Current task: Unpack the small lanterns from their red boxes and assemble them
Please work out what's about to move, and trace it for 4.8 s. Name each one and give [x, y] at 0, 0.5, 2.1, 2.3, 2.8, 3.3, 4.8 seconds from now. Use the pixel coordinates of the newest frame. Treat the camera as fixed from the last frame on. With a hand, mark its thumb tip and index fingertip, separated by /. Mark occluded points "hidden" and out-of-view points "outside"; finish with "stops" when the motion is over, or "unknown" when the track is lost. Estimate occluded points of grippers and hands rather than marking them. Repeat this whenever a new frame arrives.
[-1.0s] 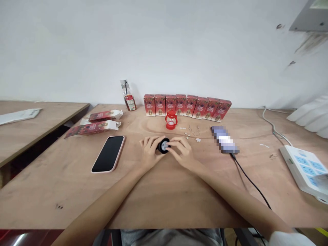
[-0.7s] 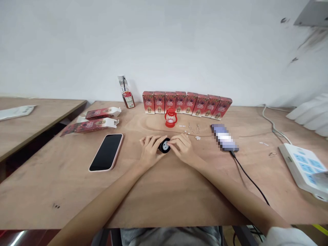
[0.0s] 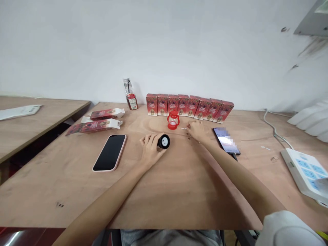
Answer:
small white battery cover: [165, 141] [164, 141] hidden hidden [196, 140] stops
right hand: [189, 127]/[188, 128] [168, 147]/[165, 145] unknown

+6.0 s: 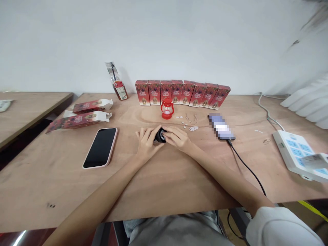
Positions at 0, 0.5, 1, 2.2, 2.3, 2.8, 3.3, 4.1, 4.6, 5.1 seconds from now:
black mini lantern: [160, 135] [160, 135] [163, 132] [168, 128] [170, 127] [152, 110] [155, 105] stops
red lantern box: [142, 92] [142, 92] [142, 92] [142, 92] [142, 92] [142, 92] [142, 92] [142, 92] [139, 94] [136, 96]
left hand: [164, 139]/[161, 126] [165, 139]/[161, 126] [162, 135]/[159, 122] [163, 132]/[173, 127] [164, 132]/[174, 128] [156, 122]/[163, 121] [159, 119]/[165, 115] [142, 103]/[137, 97] unknown
right hand: [165, 136]/[162, 135] [166, 137]/[162, 136] [167, 131]/[164, 129] [169, 130]/[168, 131] [169, 130]/[168, 131] [180, 123]/[176, 124] [175, 121]/[172, 120] [175, 126]/[177, 118] [176, 126]/[179, 119] [178, 125]/[174, 121]

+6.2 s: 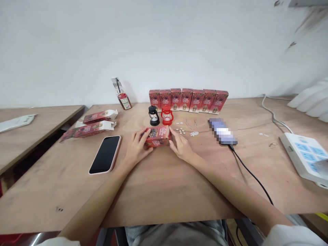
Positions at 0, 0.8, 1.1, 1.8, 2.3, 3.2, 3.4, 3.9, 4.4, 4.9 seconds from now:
red lantern box: [158, 136] [155, 137] [157, 137] [150, 124] [120, 123] [135, 127] [131, 126] [130, 126] [125, 125] [67, 143]
white mini lantern: hidden hidden hidden [170, 117] [174, 133] stops
left hand: [151, 145]/[151, 129] [151, 146]/[149, 130] [152, 146]/[150, 129] [144, 137]/[137, 123] [127, 128]/[128, 126] [142, 133]/[141, 131] [139, 131]/[138, 131] [137, 130]/[138, 130] [133, 128]/[132, 128] [85, 145]/[80, 144]
right hand: [170, 141]/[168, 127] [173, 140]/[169, 135] [174, 135]/[172, 135] [178, 117]/[175, 117] [178, 122]/[179, 124] [146, 145]/[150, 144] [144, 148]/[149, 150] [147, 149]/[146, 143] [146, 149]/[148, 132] [149, 154]/[142, 144]

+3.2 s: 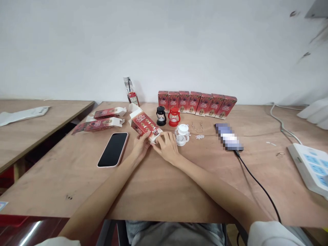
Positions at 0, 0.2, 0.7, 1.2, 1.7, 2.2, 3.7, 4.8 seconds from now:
red lantern box: [145, 125] [141, 124] [141, 123] [135, 123] [80, 135] [82, 140] stops
white mini lantern: [182, 135] [182, 135] [182, 135] [182, 135] [182, 135] [182, 135] [175, 135] [165, 131]
thin wire lantern handle: hidden hidden hidden hidden hidden hidden [191, 130] [201, 129]
left hand: [150, 131]/[149, 130] [147, 130]/[146, 130] [145, 129]/[146, 129] [141, 126]/[140, 126] [95, 139]/[91, 137] [67, 138]/[54, 133] [167, 137]/[165, 134] [161, 131]/[155, 129]
right hand: [152, 143]/[156, 143] [151, 146]/[155, 148] [154, 147]/[153, 142] [152, 147]/[156, 131] [155, 152]/[150, 142] [172, 153]/[165, 148] [196, 131]/[192, 134] [204, 125]/[203, 128]

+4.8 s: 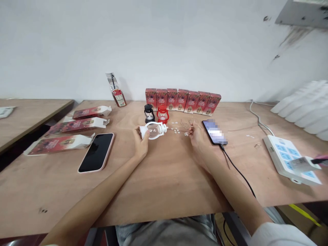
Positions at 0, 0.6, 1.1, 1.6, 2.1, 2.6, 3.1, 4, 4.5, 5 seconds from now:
white mini lantern: [153, 130] [150, 133] [155, 136] [148, 131] [150, 131] [152, 132] [153, 133] [156, 136] [156, 134] [158, 136]
left hand: [149, 130]/[143, 128] [157, 136]/[146, 125] [159, 138]/[155, 129] [152, 135]/[147, 126] [152, 134]/[148, 125] [154, 135]/[151, 127] [156, 136]/[154, 127] [160, 139]/[158, 130] [159, 137]/[157, 128] [160, 139]/[159, 129]
right hand: [192, 122]/[191, 125] [184, 116]/[184, 118] [160, 134]/[159, 134] [173, 122]/[173, 123] [179, 127]/[176, 124] [189, 124]/[184, 123] [159, 132]/[158, 133] [162, 137]/[159, 140] [164, 140]/[159, 140] [181, 136]/[178, 135]

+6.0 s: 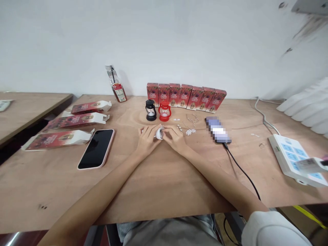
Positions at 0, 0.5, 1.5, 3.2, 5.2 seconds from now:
white mini lantern: [159, 133] [160, 133] [150, 128] [135, 113] [135, 113]
left hand: [163, 136]/[161, 126] [163, 136]/[161, 126] [161, 135]/[171, 129] [147, 135]/[149, 131] unknown
right hand: [164, 133]/[161, 133] [164, 133]/[163, 133] [163, 132]/[163, 133] [174, 121]/[171, 117] [209, 109]/[218, 101]

